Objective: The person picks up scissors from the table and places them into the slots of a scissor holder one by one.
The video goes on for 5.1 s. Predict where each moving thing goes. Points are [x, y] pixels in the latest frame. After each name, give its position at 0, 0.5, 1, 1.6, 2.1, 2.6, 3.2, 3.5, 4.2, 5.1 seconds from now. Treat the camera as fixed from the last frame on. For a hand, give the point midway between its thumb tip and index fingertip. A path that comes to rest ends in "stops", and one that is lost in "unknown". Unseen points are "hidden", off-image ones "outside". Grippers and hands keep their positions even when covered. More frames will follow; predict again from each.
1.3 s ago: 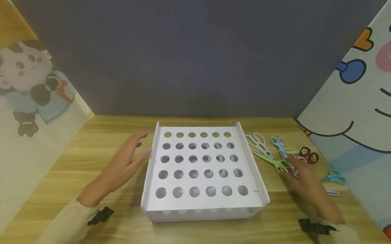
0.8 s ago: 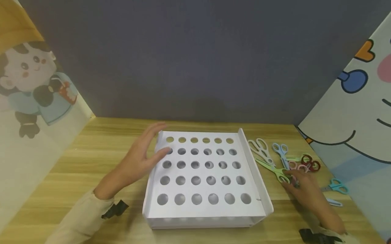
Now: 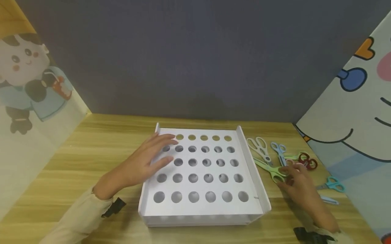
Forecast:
small light green scissors: [272, 171] [270, 170] [273, 167] [267, 152] [267, 143] [277, 133] [261, 120] [247, 122] [229, 133] [228, 136]
right hand: [283, 178] [282, 174] [284, 160] [278, 141] [277, 133] [283, 122] [271, 105] [257, 108] [233, 123] [248, 124]

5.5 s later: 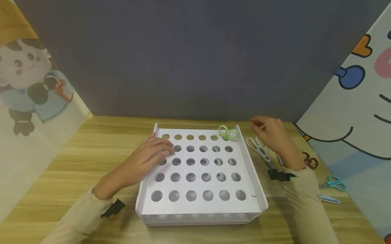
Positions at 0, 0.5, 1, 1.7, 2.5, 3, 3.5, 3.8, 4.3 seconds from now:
large white scissors: [262, 151] [262, 151] [262, 151] [258, 151] [257, 150] [256, 146] [256, 142] [255, 137] [256, 131]
right hand: [253, 124] [255, 127] [253, 136] [254, 147] [252, 136] [254, 129] [256, 125] [256, 123] [259, 117]

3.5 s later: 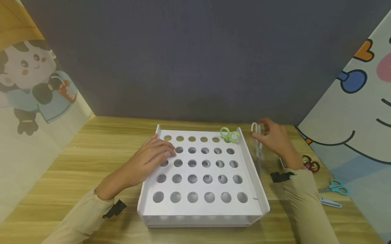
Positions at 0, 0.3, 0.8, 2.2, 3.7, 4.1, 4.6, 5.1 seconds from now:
large white scissors: [258, 144] [258, 139] [258, 133] [255, 100] [206, 128] [205, 128] [208, 128] [209, 126]
right hand: [258, 128] [258, 125] [260, 120] [257, 96] [208, 122] [206, 122] [217, 117] [241, 122]

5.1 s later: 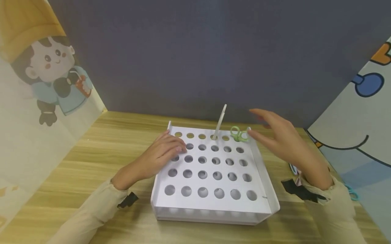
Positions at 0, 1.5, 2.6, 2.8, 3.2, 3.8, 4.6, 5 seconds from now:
small light blue scissors: [293, 167] [293, 167] [288, 160] [285, 159] [283, 156] [282, 151] [278, 141] [278, 134]
left hand: [184, 151] [183, 151] [189, 161] [195, 168] stops
right hand: [252, 121] [277, 140] [280, 152] [278, 151] [281, 145] [282, 141] [280, 133] [283, 128]

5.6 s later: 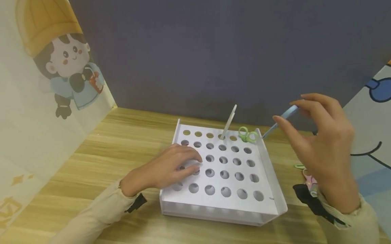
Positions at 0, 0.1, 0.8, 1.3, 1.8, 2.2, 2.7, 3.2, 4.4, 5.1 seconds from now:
small light blue scissors: [280, 120] [280, 113] [218, 108] [201, 116] [198, 126] [198, 132] stops
left hand: [201, 167] [201, 167] [201, 167] [201, 166] [185, 134] [184, 133] [184, 136] [185, 138] stops
right hand: [291, 111] [287, 104] [217, 99] [198, 111] [195, 127] [196, 132] [203, 130] [219, 134] [288, 135] [306, 154]

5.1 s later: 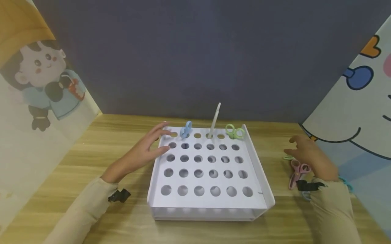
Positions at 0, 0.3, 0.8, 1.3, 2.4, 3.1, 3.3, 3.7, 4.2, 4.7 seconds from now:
small pink scissors: [298, 173] [298, 173] [292, 171] [286, 166] [282, 153] [281, 145] [279, 141] [278, 135] [275, 129] [278, 125]
right hand: [292, 146] [299, 158] [294, 162] [284, 155] [280, 139] [277, 135] [276, 134] [275, 130] [273, 126] [272, 127]

